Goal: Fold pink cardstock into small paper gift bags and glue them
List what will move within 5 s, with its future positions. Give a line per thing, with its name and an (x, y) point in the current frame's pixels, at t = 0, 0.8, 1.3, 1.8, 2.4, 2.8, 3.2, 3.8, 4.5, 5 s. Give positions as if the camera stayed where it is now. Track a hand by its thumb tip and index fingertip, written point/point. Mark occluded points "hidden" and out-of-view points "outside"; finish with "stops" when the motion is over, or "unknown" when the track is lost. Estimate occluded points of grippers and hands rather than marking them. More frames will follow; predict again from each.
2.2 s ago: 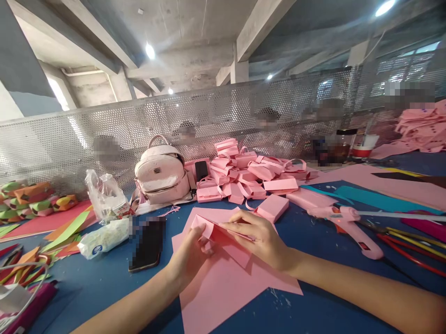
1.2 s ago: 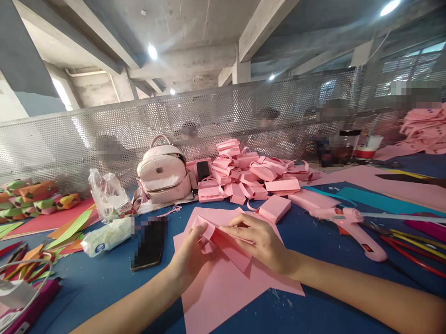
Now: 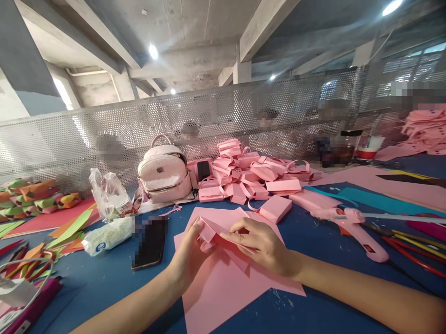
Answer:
right hand: (236, 238)/(220, 236) (237, 243)/(220, 239) (237, 239)/(221, 237) (235, 242)/(222, 238) (238, 248)/(217, 228) (240, 248)/(217, 228) (242, 249)/(218, 229) (241, 248)/(217, 231) (242, 245)/(218, 233) (231, 256)/(221, 231)

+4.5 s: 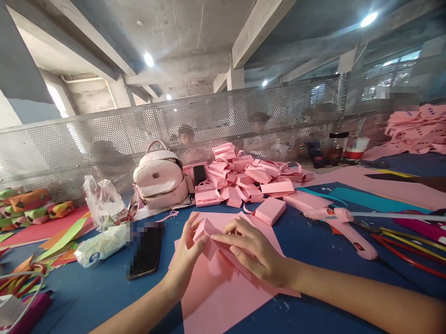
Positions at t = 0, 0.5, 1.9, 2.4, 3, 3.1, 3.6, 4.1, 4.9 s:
folded pink cardstock bag: (217, 242) (219, 241) (226, 239) (225, 239) (224, 238) (223, 238) (219, 227) stops
left hand: (205, 229)/(199, 212) (199, 225)/(197, 211) (213, 240)/(210, 225) (212, 238)/(207, 225) (210, 237)/(208, 225) (209, 236)/(207, 225) (203, 230)/(204, 225) (201, 227)/(207, 223) (200, 227)/(207, 227)
right hand: (235, 248)/(212, 237) (225, 259)/(215, 235) (233, 227)/(232, 232) (231, 228)/(229, 230) (231, 229)/(229, 230) (231, 229)/(229, 230) (234, 224)/(230, 227) (231, 230)/(226, 225) (230, 232)/(231, 236)

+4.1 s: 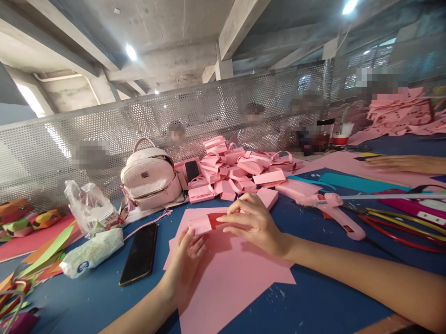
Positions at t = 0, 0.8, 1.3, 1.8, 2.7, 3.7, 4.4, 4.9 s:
left hand: (194, 224)/(201, 219) (193, 225)/(200, 224) (187, 223)/(193, 220) (186, 223)/(194, 218) (187, 224)/(196, 218) (195, 226)/(204, 218) (190, 227)/(183, 214) (206, 247)/(181, 212)
right hand: (224, 225)/(218, 220) (223, 226)/(224, 231) (225, 236)/(224, 243) (222, 244)/(228, 246) (218, 245)/(221, 248) unknown

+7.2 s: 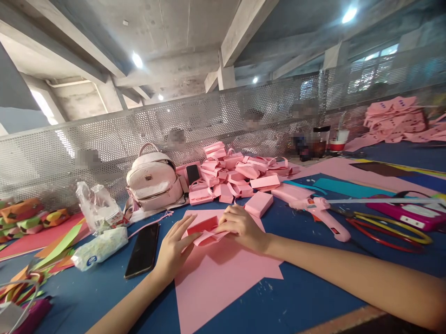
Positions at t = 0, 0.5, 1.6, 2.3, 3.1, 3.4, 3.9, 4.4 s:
folded pink cardstock bag: (208, 230) (208, 231) (208, 233) (207, 235) (212, 240) (211, 237) (215, 215) (210, 225)
left hand: (190, 236)/(203, 233) (189, 238)/(203, 229) (190, 238)/(202, 229) (188, 237)/(199, 240) (195, 240)/(201, 242) (190, 240)/(200, 241) (187, 232)/(187, 217) (212, 240)/(205, 211)
right hand: (217, 233)/(213, 233) (218, 231)/(214, 234) (225, 225)/(216, 234) (219, 231)/(218, 237) (217, 233)/(214, 236) (219, 231)/(218, 236) (218, 217)/(223, 221) (210, 220)/(217, 233)

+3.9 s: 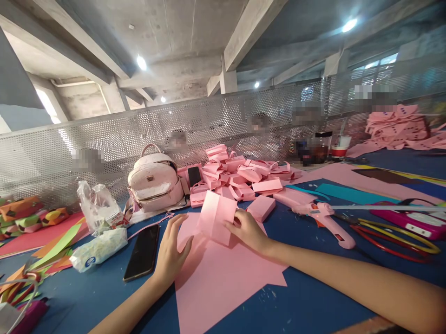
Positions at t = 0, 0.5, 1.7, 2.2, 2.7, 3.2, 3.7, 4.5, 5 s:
folded pink cardstock bag: (217, 218) (212, 228) (222, 242) (226, 253) (223, 253) (221, 250) (226, 227) (224, 242) (216, 222)
left hand: (188, 235)/(189, 220) (214, 244)/(207, 213) (222, 245)/(219, 238) (220, 254)/(223, 246) unknown
right hand: (220, 220)/(225, 225) (213, 223)/(219, 236) (229, 241)/(241, 236) (230, 254)/(223, 244) (229, 249)/(236, 247) (235, 240)/(230, 241) (241, 227)/(244, 238) (241, 237)/(229, 237) (230, 217)/(225, 226)

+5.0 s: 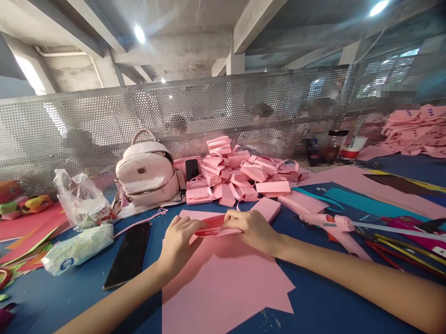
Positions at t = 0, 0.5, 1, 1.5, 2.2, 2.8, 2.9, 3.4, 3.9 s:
folded pink cardstock bag: (215, 228) (220, 249) (211, 209) (210, 213) stops
left hand: (202, 230)/(206, 231) (212, 257)/(213, 259) (199, 216)/(190, 193) (202, 222)/(207, 219) (202, 223)/(205, 221) (207, 223)/(210, 222) (207, 222)/(210, 222) (203, 221)/(199, 199) (206, 223)/(210, 219)
right hand: (231, 224)/(224, 233) (235, 242)/(236, 252) (224, 213)/(221, 188) (223, 217)/(218, 215) (222, 219)/(216, 214) (217, 217)/(214, 220) (217, 216)/(214, 220) (220, 219)/(216, 216) (224, 213)/(226, 201)

